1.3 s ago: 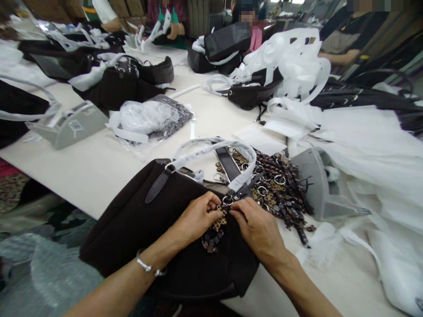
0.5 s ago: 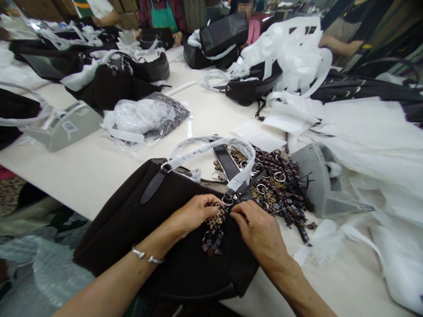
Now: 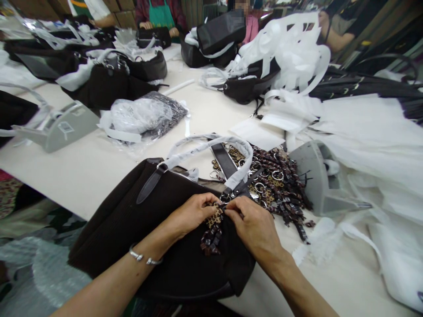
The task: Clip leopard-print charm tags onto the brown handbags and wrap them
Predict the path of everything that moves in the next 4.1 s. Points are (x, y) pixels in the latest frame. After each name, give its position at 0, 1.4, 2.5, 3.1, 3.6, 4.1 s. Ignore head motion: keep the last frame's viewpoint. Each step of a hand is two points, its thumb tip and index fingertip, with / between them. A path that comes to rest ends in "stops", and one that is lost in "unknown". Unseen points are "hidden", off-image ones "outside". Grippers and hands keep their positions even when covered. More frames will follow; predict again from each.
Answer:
dark brown handbag: (162, 236) (170, 222) (174, 223) (169, 222) (167, 224) (166, 224)
leopard-print charm tag: (213, 230) (215, 220) (213, 222) (213, 222) (212, 217) (212, 217)
left hand: (221, 210)/(222, 209) (219, 196)/(221, 199) (225, 187)/(225, 192) (221, 192)/(223, 193) stops
right hand: (229, 210)/(230, 212) (241, 203)/(236, 202) (235, 204)/(237, 199) (234, 201)/(238, 200) (231, 192)/(230, 195) (233, 195)/(229, 194)

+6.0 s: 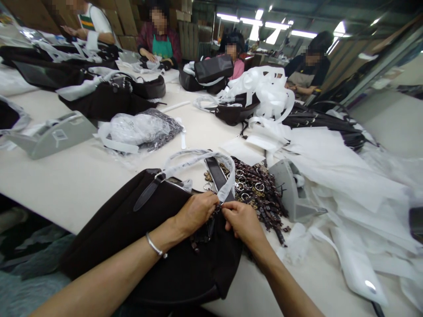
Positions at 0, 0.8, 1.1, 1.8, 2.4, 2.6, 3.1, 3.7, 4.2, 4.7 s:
left hand: (214, 205)/(218, 208) (215, 202)/(217, 206) (223, 202)/(227, 203) (213, 201)/(212, 205) (214, 203)/(214, 206) (213, 202)/(213, 206) (215, 203)/(215, 207) (212, 203)/(211, 202) (211, 204)/(213, 197) (217, 205)/(213, 200)

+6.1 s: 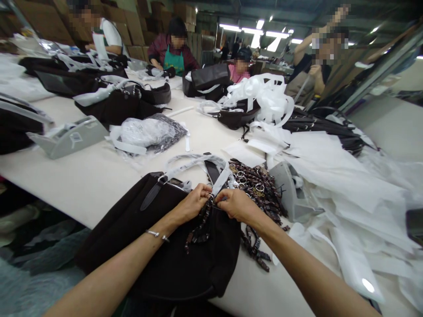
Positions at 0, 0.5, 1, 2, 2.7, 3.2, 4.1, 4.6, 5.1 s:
leopard-print charm tag: (201, 227) (201, 232) (201, 230) (201, 232) (202, 230) (202, 230) (200, 236) (199, 229) (199, 230)
left hand: (208, 200)/(212, 193) (211, 207)/(214, 199) (212, 203)/(216, 195) (211, 202)/(219, 199) (211, 201)/(216, 198) (209, 206)/(215, 203) (220, 205)/(223, 205) (219, 201)/(222, 206) (219, 199)/(218, 202)
right hand: (221, 206)/(215, 204) (221, 211)/(216, 213) (225, 206)/(220, 207) (226, 213)/(225, 206) (224, 208)/(219, 203) (225, 207)/(222, 208) (225, 205)/(220, 206) (225, 216)/(223, 210) (224, 201)/(223, 198)

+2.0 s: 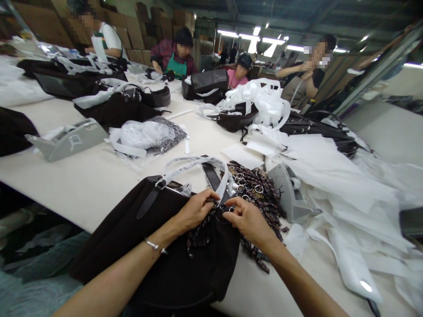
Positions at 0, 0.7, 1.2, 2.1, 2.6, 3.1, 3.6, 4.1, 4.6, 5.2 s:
left hand: (212, 204)/(220, 200) (211, 203)/(216, 200) (209, 207)/(215, 205) (221, 207)/(224, 206) (220, 203)/(223, 207) (219, 201)/(218, 204) (218, 200)/(217, 205) (216, 203)/(215, 208) stops
right hand: (226, 215)/(225, 207) (225, 209)/(220, 205) (225, 208)/(223, 209) (226, 206)/(221, 207) (226, 217)/(225, 211) (225, 202)/(224, 200) (223, 197)/(225, 195) (220, 202)/(222, 203) (217, 206)/(220, 206) (215, 201)/(223, 199)

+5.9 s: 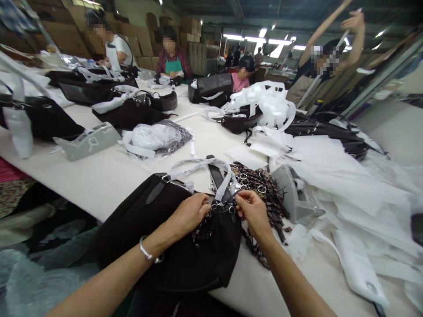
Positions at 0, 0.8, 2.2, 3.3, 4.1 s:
leopard-print charm tag: (204, 228) (197, 230) (204, 222) (199, 215) (205, 233)
white foam wrapping sheet: hidden hidden (322, 167) (179, 282) (187, 283)
left hand: (210, 206)/(211, 203) (213, 220)/(212, 224) (213, 219)/(206, 220) (216, 215)/(207, 217) (212, 232)/(201, 247)
right hand: (234, 196)/(239, 196) (218, 231)/(217, 235) (304, 172)/(303, 170) (208, 266)/(203, 240) (212, 222)/(207, 226)

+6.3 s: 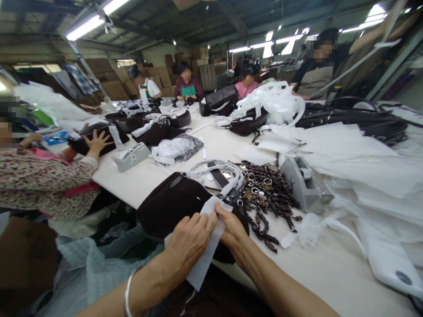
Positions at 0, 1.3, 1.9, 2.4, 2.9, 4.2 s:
leopard-print charm tag: (202, 229) (198, 225) (189, 229) (185, 234) hidden (188, 233)
white foam wrapping sheet: (202, 247) (197, 243) (190, 243) (192, 243) (198, 240) (195, 231)
left hand: (202, 228)/(212, 219) (214, 205)/(210, 211) (216, 204)/(210, 210) (211, 208)/(216, 205) (216, 214)/(212, 210) (216, 207)/(213, 213)
right hand: (212, 202)/(213, 205) (218, 222)/(213, 215) (218, 206)/(212, 210) (214, 205)/(209, 190) (215, 209)/(216, 203) (322, 181)/(322, 186)

